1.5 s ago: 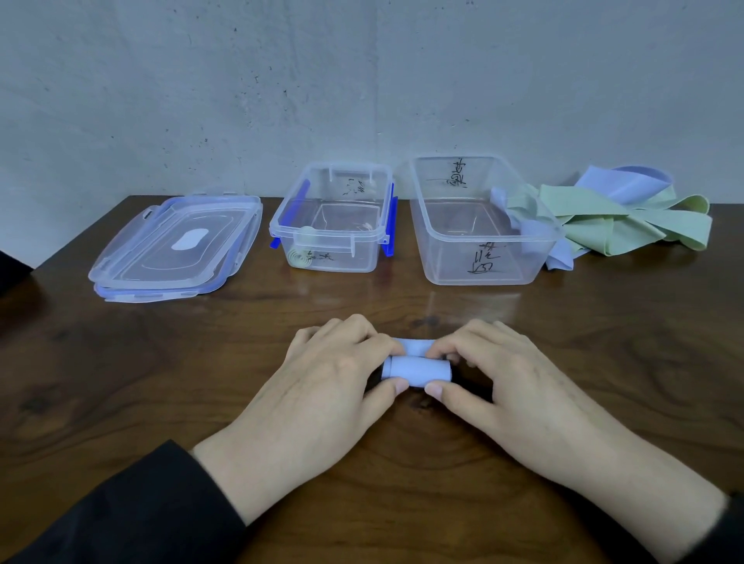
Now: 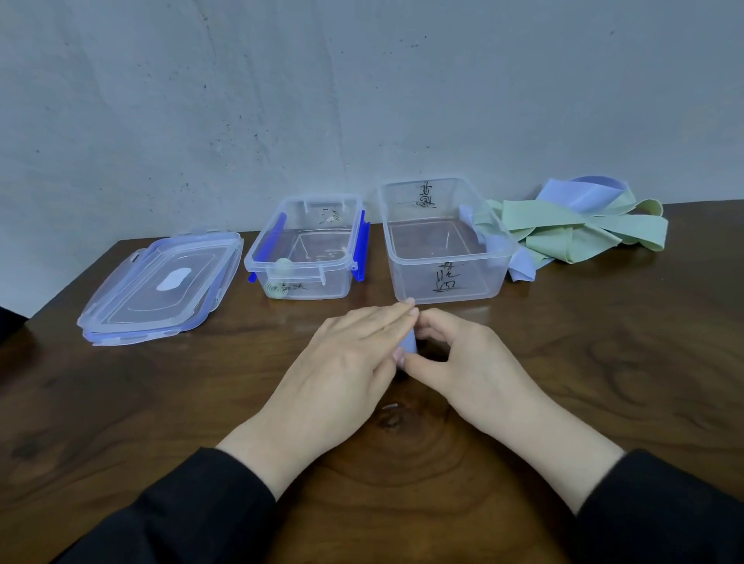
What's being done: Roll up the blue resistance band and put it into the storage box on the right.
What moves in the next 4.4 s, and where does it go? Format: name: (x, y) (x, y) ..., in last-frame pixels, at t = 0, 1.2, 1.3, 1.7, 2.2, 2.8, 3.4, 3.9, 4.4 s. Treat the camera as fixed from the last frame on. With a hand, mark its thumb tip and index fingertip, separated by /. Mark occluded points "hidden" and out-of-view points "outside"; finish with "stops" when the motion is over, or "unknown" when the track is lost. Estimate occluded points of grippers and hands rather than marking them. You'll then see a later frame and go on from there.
blue resistance band: (407, 345) (386, 340) (386, 342) (388, 340) (388, 328) (439, 221) (419, 286) (414, 285) (412, 275)
left hand: (395, 349)/(414, 308) (386, 317)/(389, 345) (383, 314)/(389, 346) (382, 310)/(399, 333) (379, 303)/(393, 325) (403, 286)/(392, 244) (414, 284)/(391, 233) (402, 282)/(379, 230) (404, 255)/(406, 283)
right hand: (395, 356)/(395, 328) (386, 362)/(381, 306) (376, 382)/(379, 300) (380, 372)/(379, 298) (399, 332)/(381, 314) (441, 223)/(440, 212) (411, 278)/(417, 266) (410, 277)/(414, 274) (437, 224)/(466, 266)

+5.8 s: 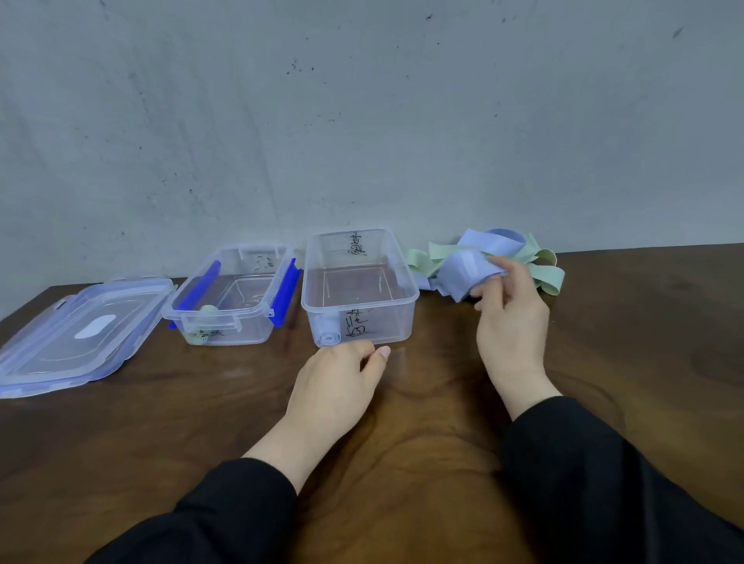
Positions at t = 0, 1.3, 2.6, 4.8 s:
blue resistance band: (465, 272) (304, 311) (246, 432) (248, 422)
left hand: (385, 344)/(361, 379) (243, 218)/(246, 219) (244, 448)/(249, 446) unknown
right hand: (498, 277)/(483, 265) (317, 376)/(320, 396) (261, 463)/(268, 455) (264, 499)/(264, 499)

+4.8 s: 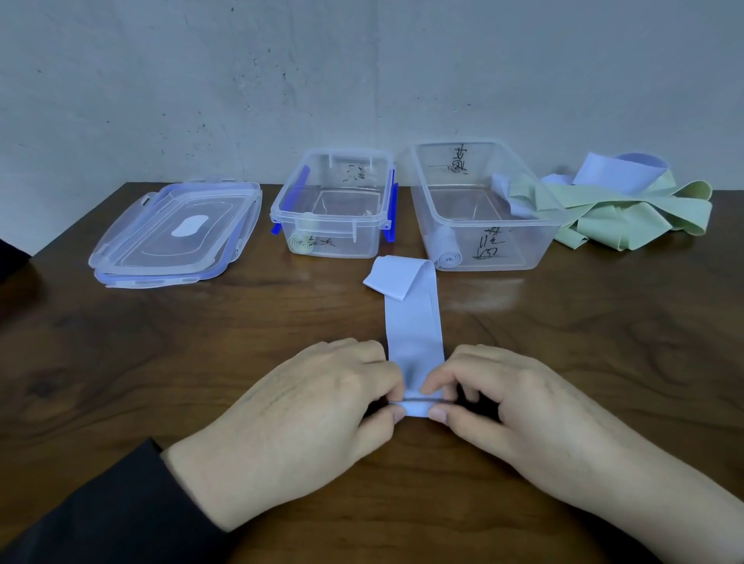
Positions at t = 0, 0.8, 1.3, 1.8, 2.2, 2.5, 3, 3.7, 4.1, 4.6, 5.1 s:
blue resistance band: (414, 335) (413, 331) (415, 338) (418, 348) (420, 334) (416, 347) (411, 348) (411, 352) (411, 345) (411, 336) (416, 339)
right hand: (430, 414)/(430, 414) (433, 410)/(423, 404) (431, 409)/(422, 391) (430, 417)/(422, 400) (429, 413)/(420, 403) (429, 418)/(418, 412) (424, 418)/(412, 406) (426, 405)/(415, 407) (421, 404)/(412, 387) (425, 373)/(420, 369) (433, 370)/(415, 358)

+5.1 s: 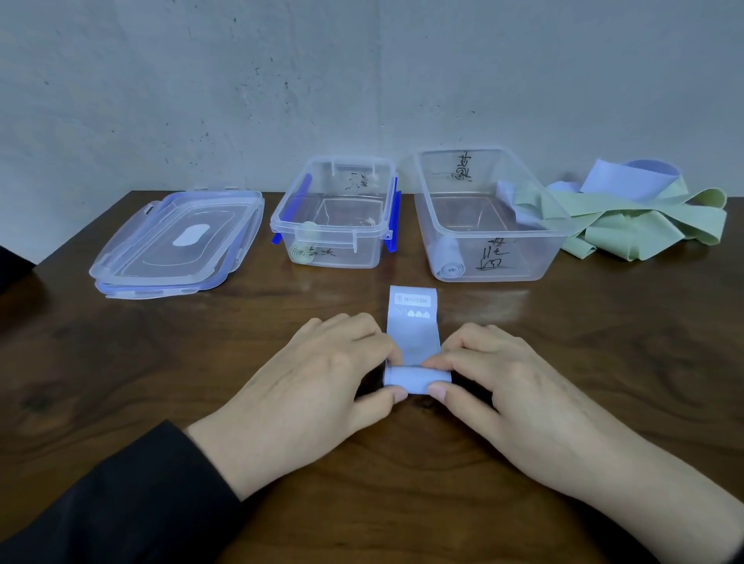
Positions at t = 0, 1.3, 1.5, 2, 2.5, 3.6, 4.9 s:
blue resistance band: (415, 355) (417, 365) (416, 366) (418, 366) (418, 347) (449, 316) (452, 216)
left hand: (410, 390)/(402, 371) (403, 387)/(403, 361) (406, 383)/(406, 361) (409, 384)/(409, 353) (405, 342)/(414, 330) (433, 313)/(436, 256) (436, 206)/(433, 186)
right hand: (432, 388)/(414, 374) (433, 392)/(426, 369) (432, 395)/(431, 372) (434, 383)/(426, 369) (435, 345)/(425, 326) (445, 325)/(441, 303) (455, 214)/(469, 209)

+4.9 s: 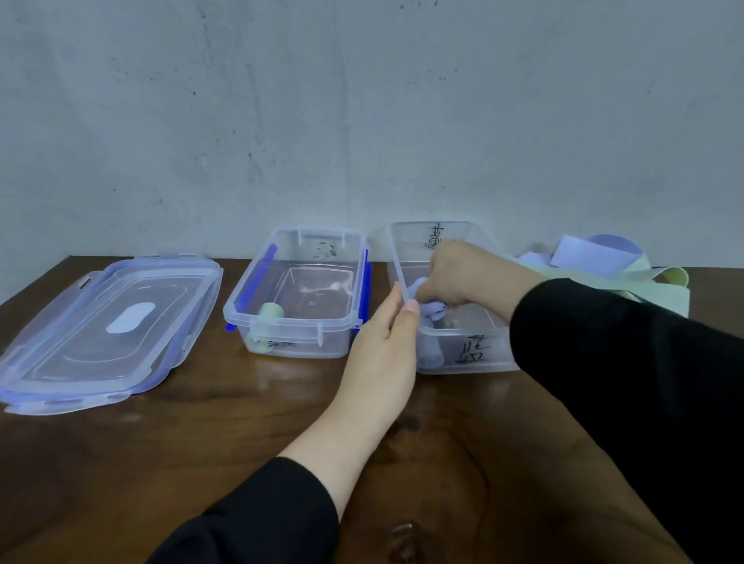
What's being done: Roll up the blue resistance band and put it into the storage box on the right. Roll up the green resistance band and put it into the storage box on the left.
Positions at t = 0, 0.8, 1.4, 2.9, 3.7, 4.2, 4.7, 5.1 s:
blue resistance band: (427, 302) (431, 319) (418, 312) stops
green resistance band: (622, 285) (622, 285) (622, 285) (692, 326) (611, 355) (630, 403) (588, 384) (566, 356)
blue resistance band: (595, 255) (595, 255) (595, 255) hidden (696, 357) (646, 393) (602, 423) (602, 423)
left hand: (410, 298)/(406, 271) (416, 295)/(400, 264) (574, 374)/(538, 417) (743, 407)/(683, 293) (607, 315)/(677, 313) (649, 419)/(637, 378) (602, 316)/(630, 363) (569, 326)/(535, 366)
right hand: (430, 294)/(445, 292) (415, 288)/(435, 298) (566, 372)/(584, 424) outside (611, 408)/(637, 332) (622, 405)/(655, 316) (646, 392)/(644, 339) (667, 342)/(700, 409)

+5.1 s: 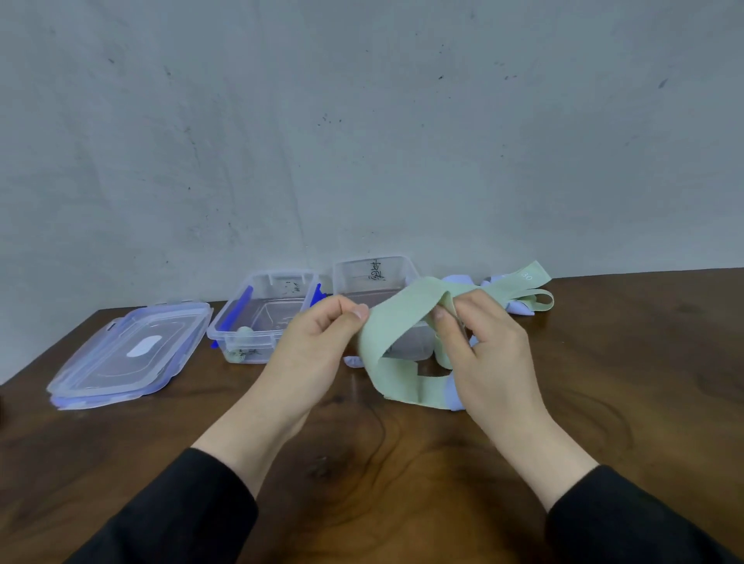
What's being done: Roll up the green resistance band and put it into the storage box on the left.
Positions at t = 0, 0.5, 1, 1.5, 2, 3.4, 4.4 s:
green resistance band: (393, 326) (343, 349) (271, 272) (308, 392) (312, 409) (299, 404) (303, 400)
left hand: (368, 302)/(368, 331) (307, 259)/(335, 278) (214, 139)/(240, 144) (308, 279)/(311, 264) (307, 434)/(321, 401) (298, 495)/(291, 496) (297, 483)/(297, 483)
right hand: (439, 310)/(447, 342) (322, 292)/(306, 276) (302, 359)/(309, 379) (311, 435)/(334, 466) (315, 440)/(319, 406) (308, 496)/(313, 501) (317, 483)/(313, 486)

